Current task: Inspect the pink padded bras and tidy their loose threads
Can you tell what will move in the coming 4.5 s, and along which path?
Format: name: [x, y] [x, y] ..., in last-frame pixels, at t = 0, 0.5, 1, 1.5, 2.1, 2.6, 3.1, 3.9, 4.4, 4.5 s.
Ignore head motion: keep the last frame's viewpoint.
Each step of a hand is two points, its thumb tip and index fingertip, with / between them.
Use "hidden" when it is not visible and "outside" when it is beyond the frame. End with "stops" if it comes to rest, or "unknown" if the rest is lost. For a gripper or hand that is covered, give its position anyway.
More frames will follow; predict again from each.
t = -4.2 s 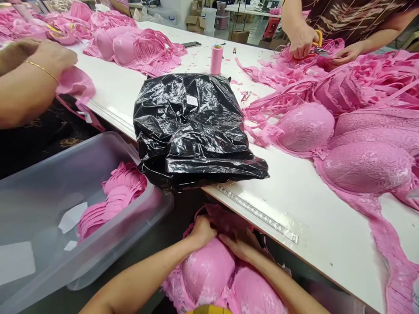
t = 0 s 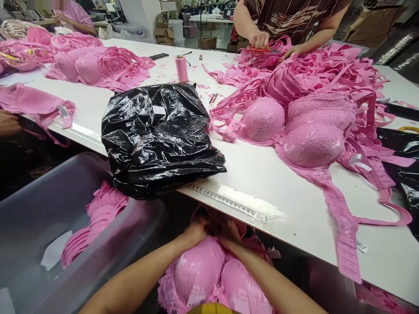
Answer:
pink padded lace bra: [215, 266] [216, 265] [216, 262] [241, 271] [236, 286] [235, 290] [233, 296] stops
left hand: [208, 230]/[217, 232] [216, 227]/[216, 228] [219, 223]/[221, 224] [201, 285]/[210, 291] outside outside outside outside outside outside

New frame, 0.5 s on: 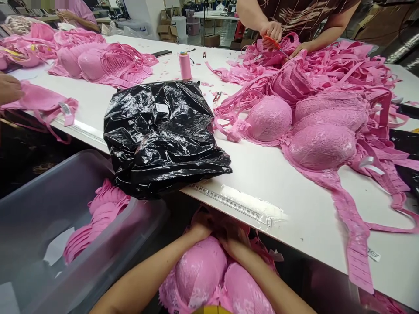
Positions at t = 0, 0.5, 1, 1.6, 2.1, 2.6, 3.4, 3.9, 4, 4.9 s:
pink padded lace bra: [217, 266] [218, 263] [245, 275] [239, 289] [238, 293] [236, 299] [236, 303] [238, 304] [236, 302] [242, 296]
left hand: [218, 227]/[217, 228] [221, 224]/[223, 225] [204, 288]/[212, 294] outside outside outside outside outside outside outside/[223, 306]
right hand: [220, 230]/[218, 225] [225, 236]/[219, 236] outside [226, 306]/[227, 313] [223, 311]/outside outside outside outside outside outside

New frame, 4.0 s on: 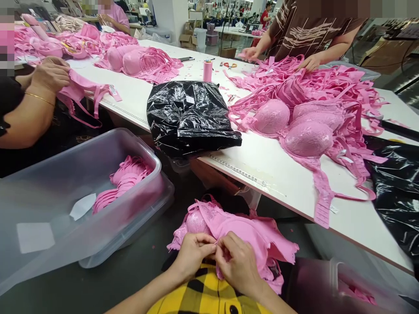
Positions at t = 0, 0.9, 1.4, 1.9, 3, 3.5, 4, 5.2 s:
pink padded lace bra: [234, 232] [239, 228] [239, 228] [238, 231] [232, 237] [231, 237] [229, 233] [223, 218]
left hand: [221, 246]/[218, 246] [230, 238]/[225, 234] [233, 235]/[233, 221] [234, 243]/[236, 227] [228, 246]/[235, 230] [225, 246]/[225, 222] unknown
right hand: [222, 246]/[220, 254] [227, 240]/[222, 246] [231, 240]/[228, 248] [228, 244]/[228, 255] [243, 225]/[241, 232] [241, 226]/[250, 238] [235, 224]/[235, 224] [237, 239]/[227, 232]

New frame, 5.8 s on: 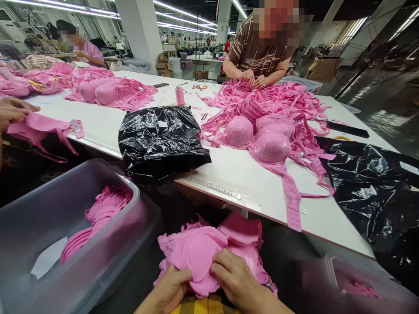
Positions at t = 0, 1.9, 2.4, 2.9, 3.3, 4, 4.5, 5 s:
pink padded lace bra: [203, 251] [205, 251] [202, 249] [203, 261] [206, 243] [210, 243] [213, 250] [212, 246]
left hand: [200, 269]/[201, 241] [203, 264]/[203, 247] [199, 273]/[187, 275] [194, 257]/[192, 257] [193, 243]/[192, 241] [196, 234]/[195, 241] [201, 237]/[206, 244] [193, 228]/[200, 237]
right hand: [217, 271]/[211, 277] [209, 278]/[206, 289] [200, 274]/[204, 279] [214, 244]/[213, 224] [219, 232]/[221, 237] [229, 244]/[217, 235] [219, 241]/[215, 237] [219, 237]/[213, 225]

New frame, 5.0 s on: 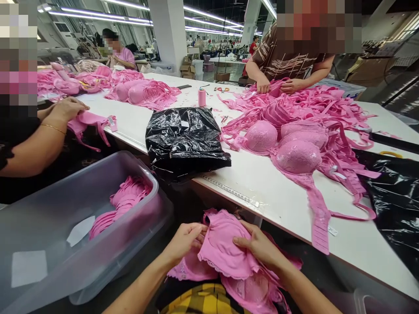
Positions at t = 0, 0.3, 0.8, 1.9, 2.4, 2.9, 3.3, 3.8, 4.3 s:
pink padded lace bra: [226, 248] [224, 249] [227, 247] [228, 249] [225, 245] [220, 243] [222, 245] [216, 249] [220, 248]
left hand: [208, 226]/[213, 236] [211, 231]/[204, 247] [211, 239]/[211, 239] [203, 225]/[206, 229] [207, 229]/[206, 235] [199, 228]/[198, 231] [203, 229]/[201, 234] [205, 236]/[203, 240] [206, 234]/[210, 228]
right hand: [234, 241]/[227, 227] [234, 249]/[224, 227] [238, 244]/[230, 227] [244, 251]/[228, 223] [240, 253]/[233, 215] [239, 249]/[239, 235] [243, 254]/[238, 236] [237, 249]/[236, 238] [238, 250]/[230, 213]

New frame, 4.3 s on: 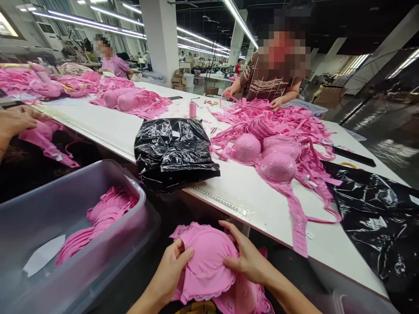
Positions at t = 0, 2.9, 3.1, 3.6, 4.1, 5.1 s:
pink padded lace bra: [209, 262] [205, 255] [203, 254] [212, 272] stops
pink oval foam pad: hidden hidden [143, 194] [202, 238] [210, 245] [214, 253]
left hand: [195, 247]/[200, 240] [169, 160]/[171, 158] [141, 202]/[143, 189] [202, 238]/[199, 237] [210, 241]/[209, 237] [219, 255]/[212, 250]
right hand: [227, 262]/[219, 224] [224, 265]/[215, 252] [224, 254]/[218, 241] [211, 259]/[210, 232] [215, 261]/[211, 251] [219, 257]/[219, 265]

